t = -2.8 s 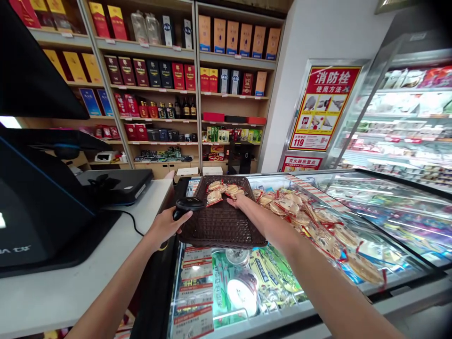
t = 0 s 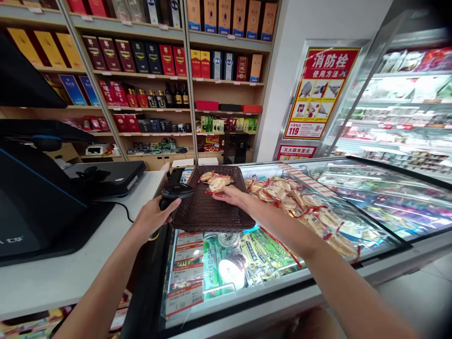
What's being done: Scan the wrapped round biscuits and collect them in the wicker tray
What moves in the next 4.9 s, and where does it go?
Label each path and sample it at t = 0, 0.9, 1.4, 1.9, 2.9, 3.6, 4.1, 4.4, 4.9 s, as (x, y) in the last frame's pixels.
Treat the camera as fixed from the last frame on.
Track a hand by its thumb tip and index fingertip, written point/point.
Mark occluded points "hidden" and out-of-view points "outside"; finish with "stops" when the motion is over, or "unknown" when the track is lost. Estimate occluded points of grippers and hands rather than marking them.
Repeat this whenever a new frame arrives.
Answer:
black handheld barcode scanner: (174, 193) (259, 194) (226, 187) (173, 189) (193, 194) (215, 194) (242, 195) (225, 192) (177, 204)
wrapped round biscuit: hidden hidden hidden (212, 180) (212, 205) (241, 198) (280, 194) hidden hidden
wrapped round biscuit: hidden hidden hidden hidden hidden (226, 208) (226, 208) (226, 208) (215, 206)
left hand: (181, 200)/(174, 207) (269, 204)/(251, 205) (236, 197)/(223, 199) (182, 196)/(174, 203) (201, 202)/(193, 206) (225, 206)/(209, 208) (254, 207)/(235, 209) (234, 203)/(219, 206) (184, 212)/(175, 219)
right hand: (222, 190)/(223, 188) (315, 210)/(322, 211) (294, 201)/(298, 196) (213, 179)/(215, 176) (217, 206)/(215, 191) (249, 195)/(251, 195) (292, 195)/(292, 198) unknown

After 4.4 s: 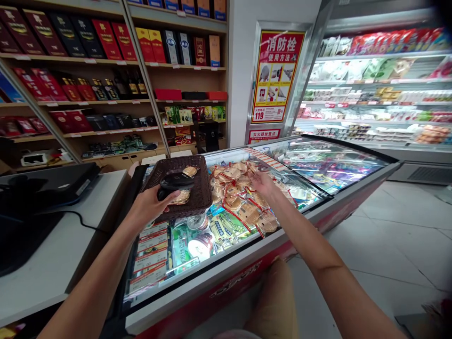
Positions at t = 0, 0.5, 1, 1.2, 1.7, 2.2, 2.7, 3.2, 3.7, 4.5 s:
black handheld barcode scanner: (174, 183) (123, 202) (138, 198) (157, 191) (219, 184) (205, 186) (159, 194) (128, 207) (153, 196) (220, 186)
wrapped round biscuit: (181, 197) (175, 197) (179, 194) (194, 188) (237, 177) hidden hidden hidden hidden hidden
left hand: (181, 191)/(172, 197) (133, 208)/(129, 217) (146, 206)/(141, 213) (167, 200)/(160, 206) (224, 196)/(211, 197) (210, 195)/(198, 198) (166, 200)/(160, 208) (135, 213)/(133, 220) (161, 204)/(154, 212) (226, 196)/(211, 197)

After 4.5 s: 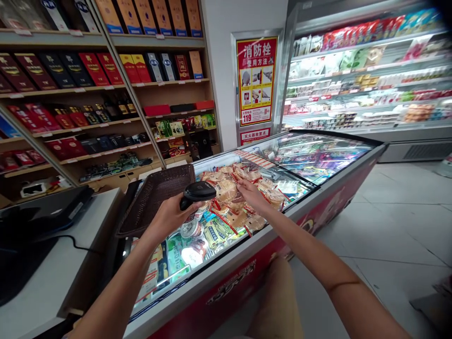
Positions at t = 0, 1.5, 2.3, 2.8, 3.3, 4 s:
black handheld barcode scanner: (196, 193) (186, 250) (174, 251) (176, 256) stops
left hand: (203, 203)/(193, 205) (180, 258)/(179, 245) (179, 259)/(169, 249) (164, 241)/(156, 230) (192, 206)/(176, 172) (196, 221)/(184, 188)
right hand: (236, 185)/(236, 188) (220, 213)/(221, 206) (199, 239)/(196, 232) (198, 225)/(196, 210) (201, 190)/(200, 164) (206, 207)/(203, 184)

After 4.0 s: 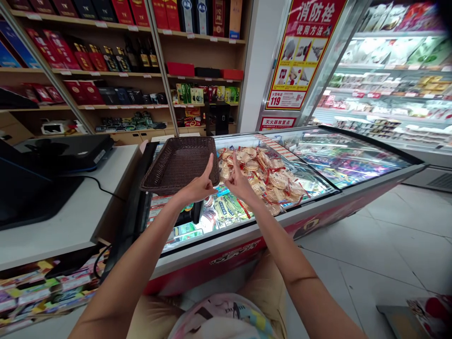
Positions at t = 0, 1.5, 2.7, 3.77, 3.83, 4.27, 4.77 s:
smartphone in dark case: hidden outside outside (98, 268) (101, 265) (152, 219) (183, 210)
left hand: (218, 191)/(211, 156) outside outside (102, 298)/(85, 287) (104, 294)/(88, 281) (157, 245)/(138, 227) (192, 239)/(169, 216)
right hand: (227, 180)/(229, 158) (191, 219)/(193, 212) (210, 211)/(217, 206) (209, 212)/(215, 208) (209, 212)/(214, 208) (202, 209)/(198, 204) (197, 204)/(187, 196)

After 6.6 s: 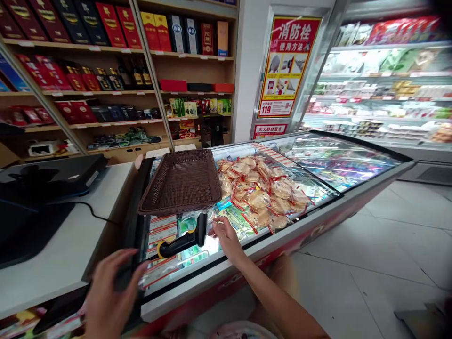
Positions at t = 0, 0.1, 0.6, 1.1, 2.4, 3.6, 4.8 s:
black handheld barcode scanner: (192, 237) (192, 237) (194, 233) (188, 209) (180, 174) (212, 226) (212, 226)
wrapped round biscuit: hidden hidden hidden hidden (213, 178) (228, 174) (228, 174)
left hand: (161, 263)/(151, 248) (179, 257)/(171, 239) (194, 244)/(190, 229) (184, 224)/(181, 207) (181, 185)/(177, 184) (208, 193)/(205, 202) (217, 178)/(207, 195)
right hand: (215, 222)/(214, 222) (225, 216)/(226, 213) (248, 203)/(256, 191) (231, 174)/(245, 161) (213, 180)/(218, 174) (226, 166)/(226, 174) (238, 162)/(238, 175)

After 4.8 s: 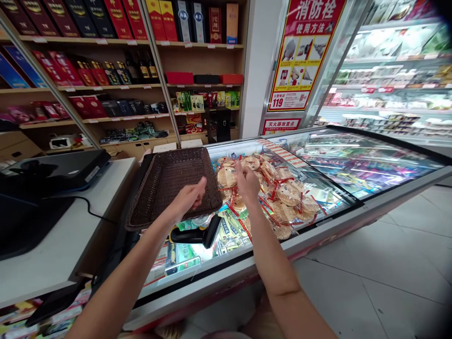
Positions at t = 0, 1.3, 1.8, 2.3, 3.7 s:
black handheld barcode scanner: (203, 234) (183, 174) (171, 169) (158, 169) (160, 170)
wrapped round biscuit: (227, 176) (221, 174) (215, 180) (180, 193) (180, 193)
left hand: (209, 182)/(198, 200) (182, 191)/(181, 185) (173, 182)/(165, 186) (159, 183)/(151, 185) (159, 185)/(157, 185)
right hand: (237, 162)/(237, 177) (226, 168)/(226, 169) (220, 173)/(222, 170) (233, 169)/(243, 162) (193, 177)/(200, 173)

